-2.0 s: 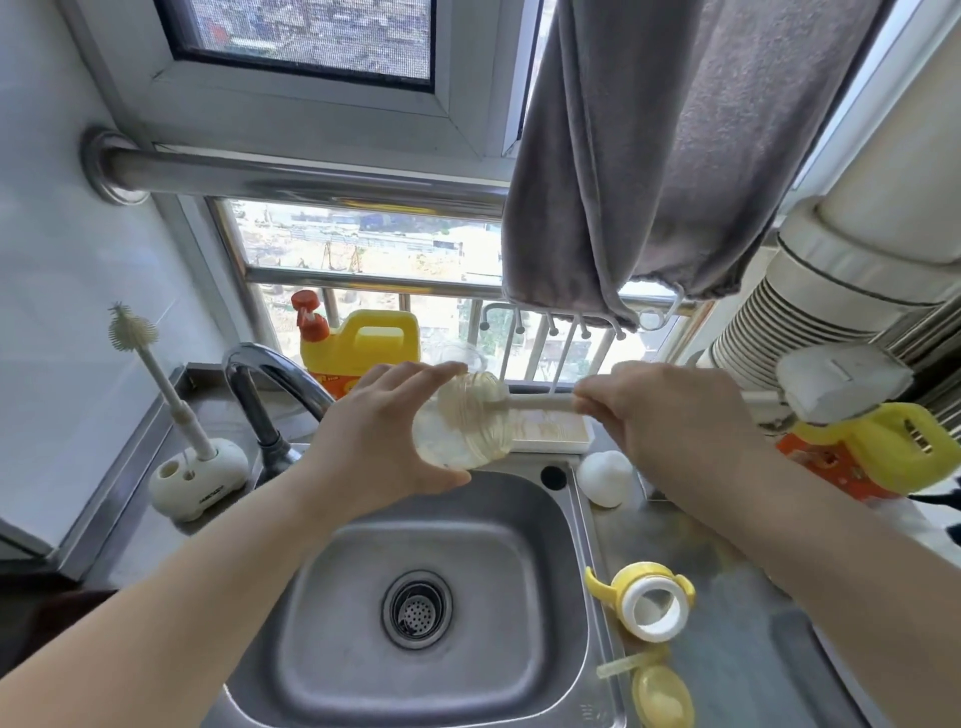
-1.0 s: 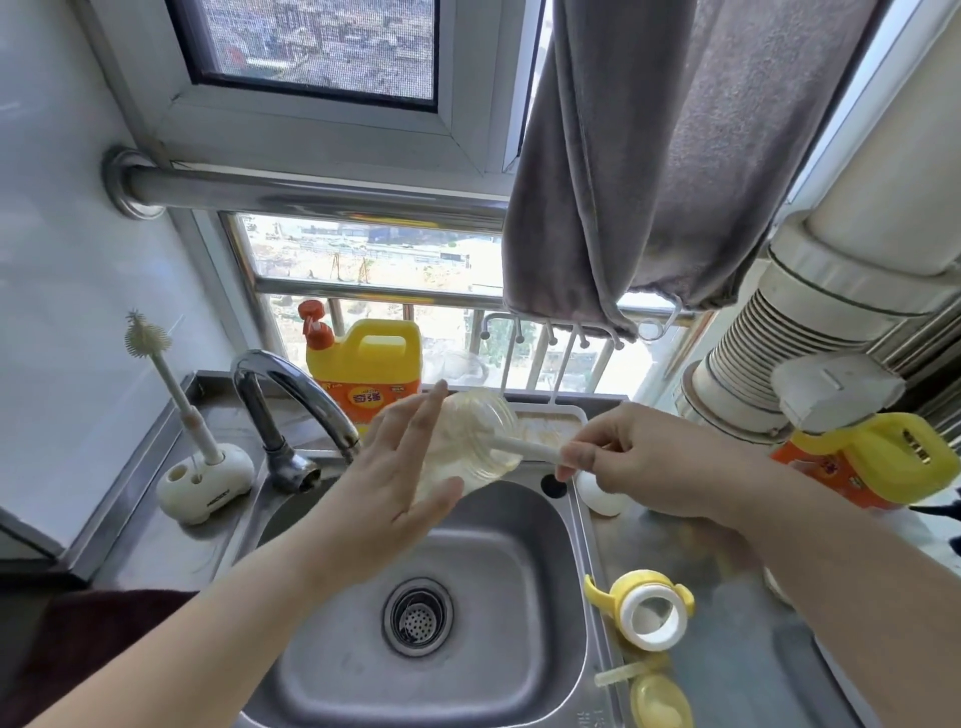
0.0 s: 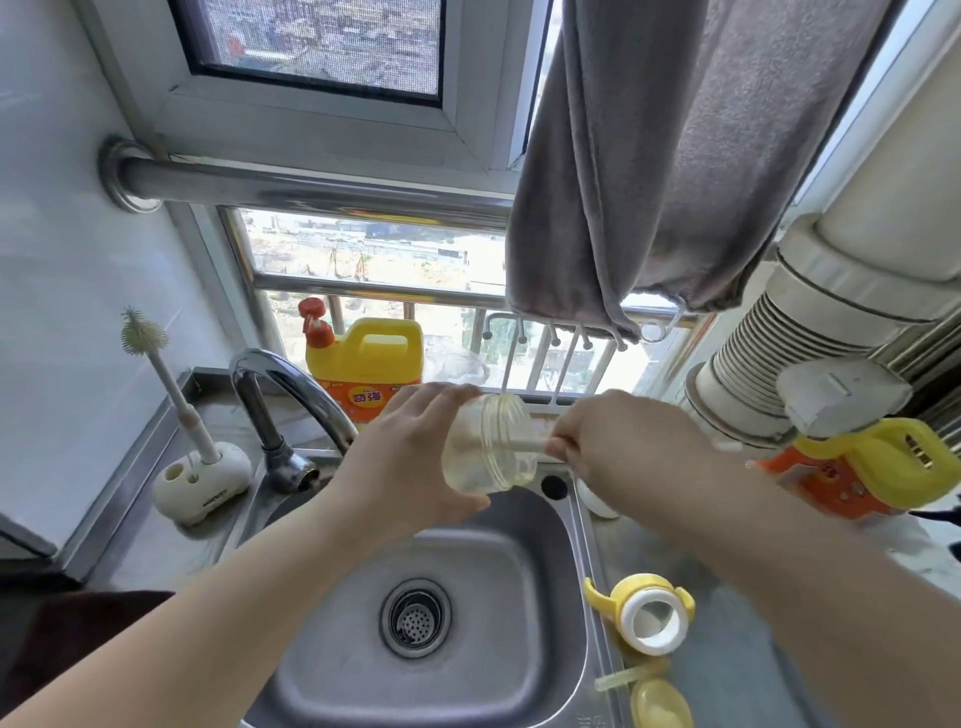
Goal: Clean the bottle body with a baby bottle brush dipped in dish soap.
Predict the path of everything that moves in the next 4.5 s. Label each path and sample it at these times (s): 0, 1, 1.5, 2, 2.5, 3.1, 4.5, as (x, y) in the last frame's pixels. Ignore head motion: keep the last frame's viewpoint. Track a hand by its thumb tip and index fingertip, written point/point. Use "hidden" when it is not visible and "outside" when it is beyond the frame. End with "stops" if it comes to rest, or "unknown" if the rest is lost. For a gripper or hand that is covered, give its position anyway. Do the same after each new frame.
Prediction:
clear baby bottle body: (478, 444) (450, 430) (455, 446) (438, 439) (470, 456) (459, 442) (422, 414)
white long-handled bottle brush: (544, 446) (563, 387) (569, 422) (553, 485) (541, 464) (552, 420) (563, 459)
left hand: (492, 500)/(482, 377) (462, 488)/(455, 361) (467, 502)/(464, 381) (439, 509)/(441, 390) (474, 477)/(468, 394) (465, 500)/(470, 375) (414, 481)/(425, 357)
right hand: (540, 428)/(555, 443) (591, 394)/(600, 392) (575, 410)/(591, 418) (552, 468)/(566, 524) (544, 446)/(562, 472) (551, 412)/(572, 426) (567, 430)/(582, 490)

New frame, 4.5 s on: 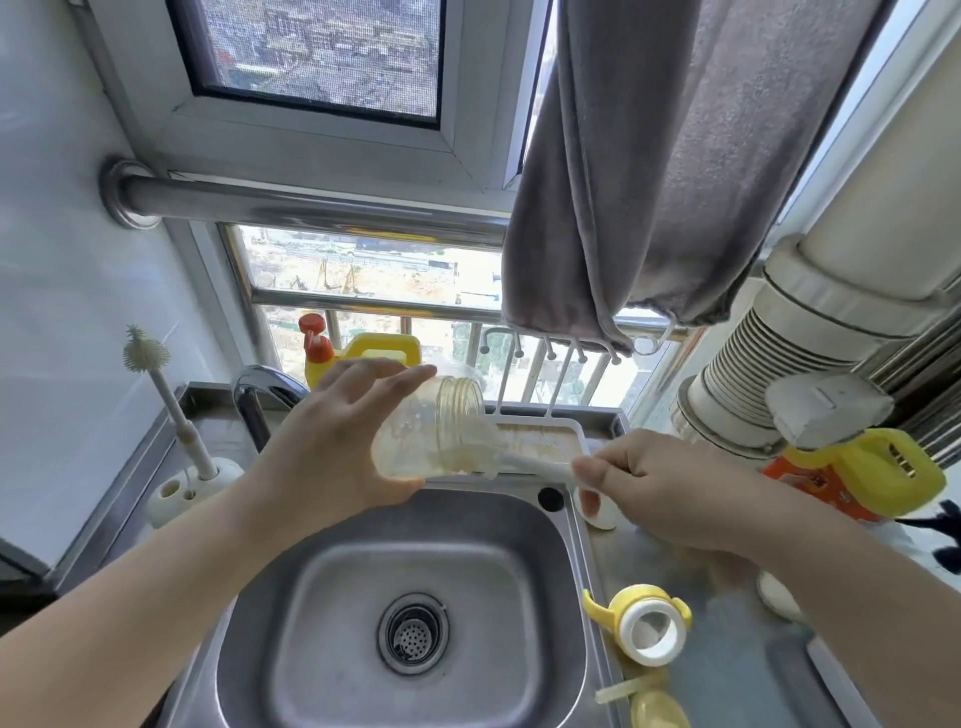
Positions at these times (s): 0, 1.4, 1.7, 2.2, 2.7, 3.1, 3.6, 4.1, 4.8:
clear baby bottle body: (425, 429) (425, 476) (431, 483) (426, 475) (427, 468) (411, 454) (397, 458) (394, 456) (432, 471)
white long-handled bottle brush: (565, 473) (529, 513) (521, 454) (523, 457) (513, 519) (535, 479) (531, 419) (538, 479) (525, 487)
left hand: (417, 496)/(428, 374) (433, 555)/(449, 408) (435, 550)/(448, 417) (428, 529)/(436, 417) (428, 514)/(435, 411) (416, 505)/(415, 398) (401, 521)/(408, 400) (402, 513)/(410, 394) (439, 499)/(421, 400)
right hand: (568, 444)/(582, 503) (527, 496)/(551, 552) (529, 454)/(578, 480) (512, 450)/(554, 472) (492, 491)/(519, 555) (535, 468)/(568, 506) (543, 421)/(584, 435) (532, 456)/(558, 505) (516, 466)/(534, 531)

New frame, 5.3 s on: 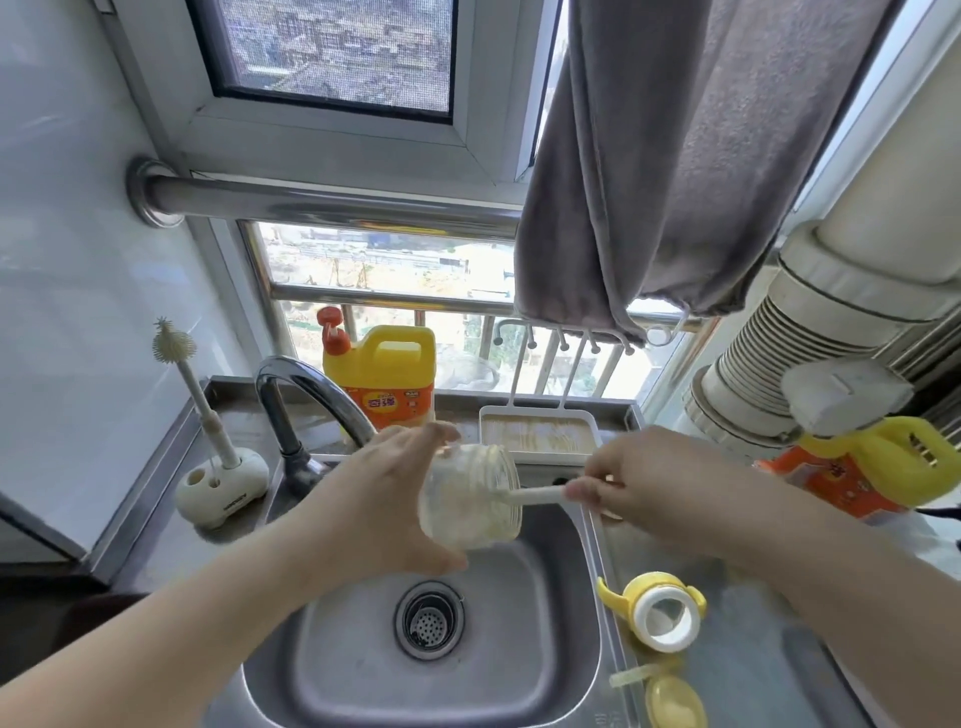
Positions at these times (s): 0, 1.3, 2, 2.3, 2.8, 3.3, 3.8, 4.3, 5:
clear baby bottle body: (464, 497) (445, 464) (459, 480) (451, 485) (451, 483) (445, 482) (439, 476) (440, 483) (431, 509)
white long-handled bottle brush: (557, 494) (581, 424) (533, 501) (524, 518) (533, 527) (541, 474) (567, 456) (564, 466) (514, 526)
left hand: (475, 556)/(471, 428) (455, 526)/(447, 406) (454, 515)/(464, 424) (454, 537)/(470, 405) (452, 534)/(457, 423) (450, 539)/(448, 420) (445, 536)/(438, 417) (450, 549)/(441, 426) (446, 573)/(440, 439)
right hand: (546, 475)/(584, 505) (595, 423)/(644, 440) (522, 479)/(554, 545) (519, 510)/(547, 566) (531, 511)/(544, 555) (538, 472)/(562, 483) (574, 460)/(605, 478) (562, 457)/(589, 469) (513, 518)/(546, 526)

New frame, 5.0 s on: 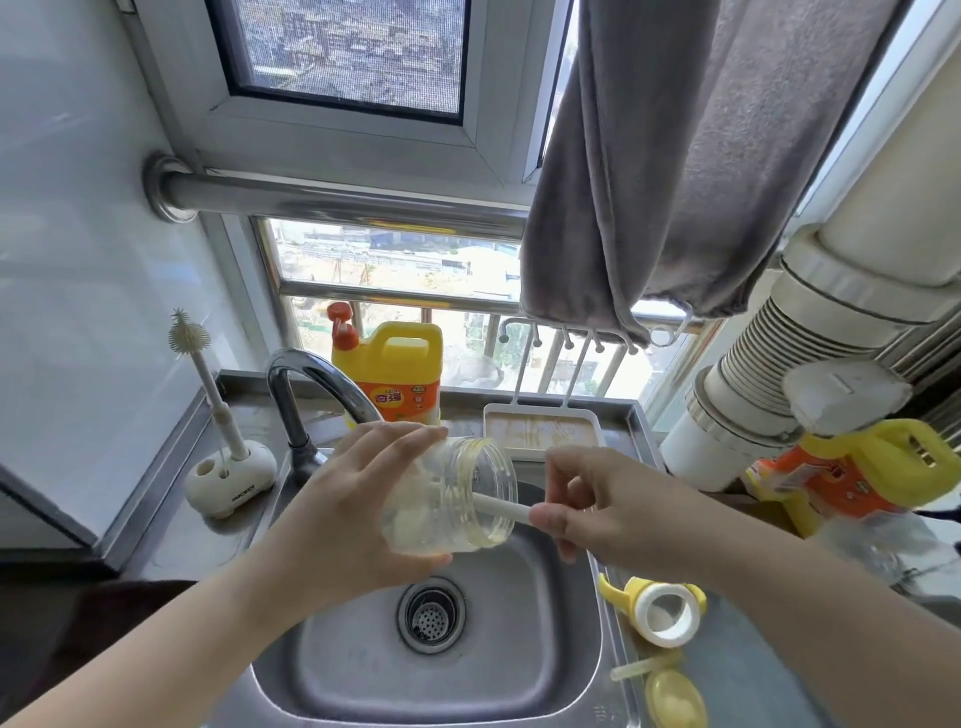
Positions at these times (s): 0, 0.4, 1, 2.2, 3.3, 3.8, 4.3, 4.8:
clear baby bottle body: (441, 497) (451, 503) (453, 486) (472, 459) (467, 469) stops
white long-handled bottle brush: (522, 513) (542, 525) (524, 517) (557, 517) (535, 499) (554, 517) (535, 510) (536, 457)
left hand: (456, 559)/(450, 430) (461, 566)/(463, 440) (463, 543)/(470, 423) (458, 529)/(473, 398) (472, 514)/(472, 402) (473, 519)/(469, 394) (489, 524)/(475, 408) (476, 534)/(478, 402)
right hand: (521, 506)/(553, 514) (542, 514)/(572, 518) (532, 505)/(532, 519) (556, 512)/(544, 526) (555, 481)/(538, 490) (554, 510)/(529, 517) (542, 503)/(506, 495) (591, 481)/(528, 446)

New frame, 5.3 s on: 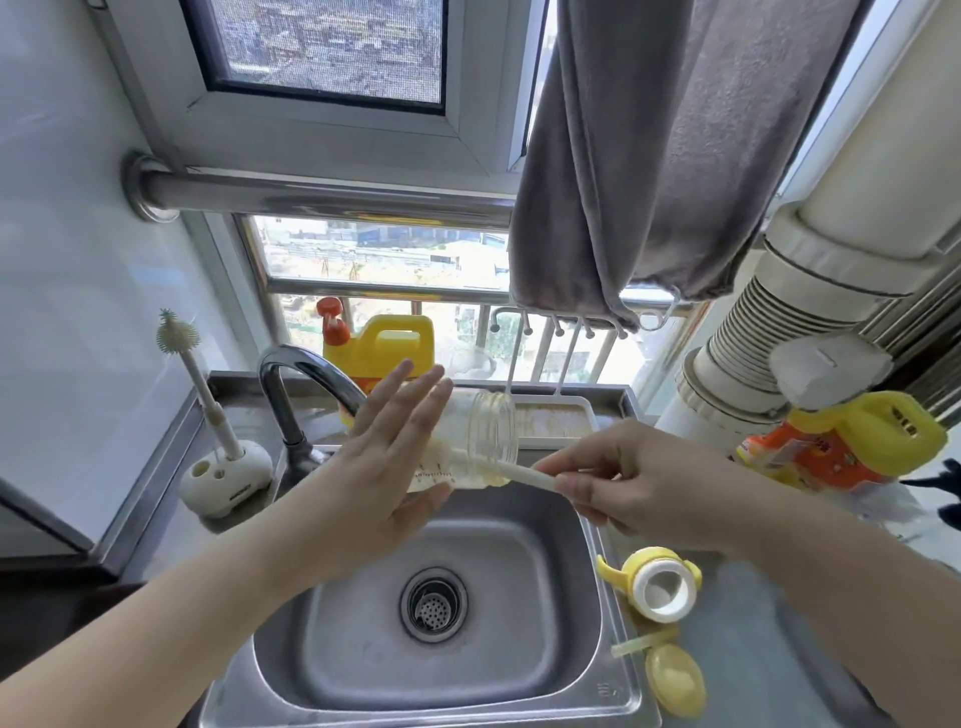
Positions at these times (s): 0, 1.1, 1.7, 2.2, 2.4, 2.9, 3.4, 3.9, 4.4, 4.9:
clear baby bottle body: (453, 440) (459, 430) (463, 462) (448, 455) (442, 451) (428, 457) (428, 455) (435, 465) (448, 464) (459, 521)
white long-handled bottle brush: (547, 482) (536, 482) (515, 484) (531, 460) (548, 494) (560, 504) (556, 476) (541, 441) (526, 502) (531, 488)
left hand: (464, 482)/(454, 372) (462, 467)/(454, 375) (481, 518)/(474, 402) (456, 508)/(457, 399) (453, 502)/(450, 399) (438, 507)/(432, 401) (442, 503)/(435, 398) (456, 522)/(432, 414) (460, 532)/(449, 434) (454, 582)/(471, 457)
right hand: (547, 479)/(514, 479) (538, 477)/(505, 492) (522, 476)/(497, 482) (579, 456)/(510, 431) (552, 488)/(519, 482) (565, 485)/(531, 489) (562, 474)/(525, 459) (592, 464)/(552, 441) (531, 498)/(506, 524) (558, 474)/(526, 460)

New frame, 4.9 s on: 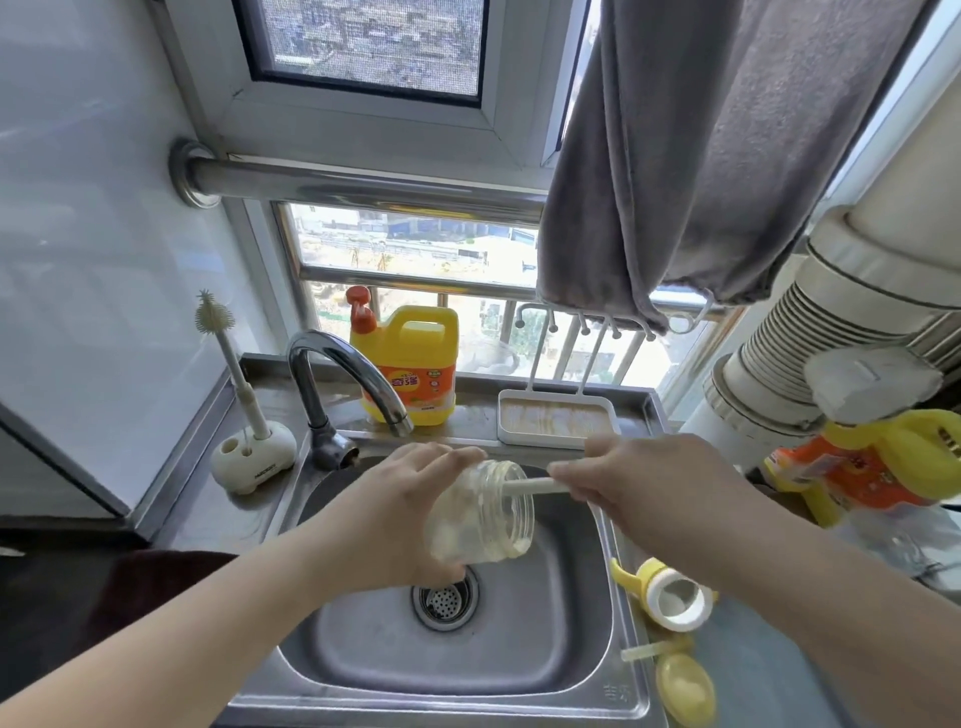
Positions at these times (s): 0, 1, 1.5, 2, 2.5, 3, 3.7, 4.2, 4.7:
clear baby bottle body: (475, 513) (459, 481) (448, 449) (470, 470) (454, 487) (460, 469) (471, 463) (462, 458) (493, 463)
white long-handled bottle brush: (548, 485) (596, 527) (584, 514) (568, 518) (625, 479) (635, 451) (619, 427) (616, 416) (594, 407)
left hand: (467, 573)/(490, 451) (457, 539)/(473, 427) (456, 507)/(452, 390) (478, 531)/(481, 412) (493, 496)/(474, 448) (474, 467)/(481, 437) (485, 476)/(494, 428) (462, 456)/(494, 405) (497, 458)/(508, 416)
right hand: (577, 472)/(544, 457) (604, 514)/(575, 517) (582, 502)/(557, 532) (572, 516)/(552, 525) (631, 490)/(600, 472) (650, 461)/(630, 461) (626, 432)/(611, 440) (637, 414)/(616, 440) (595, 404)/(568, 413)

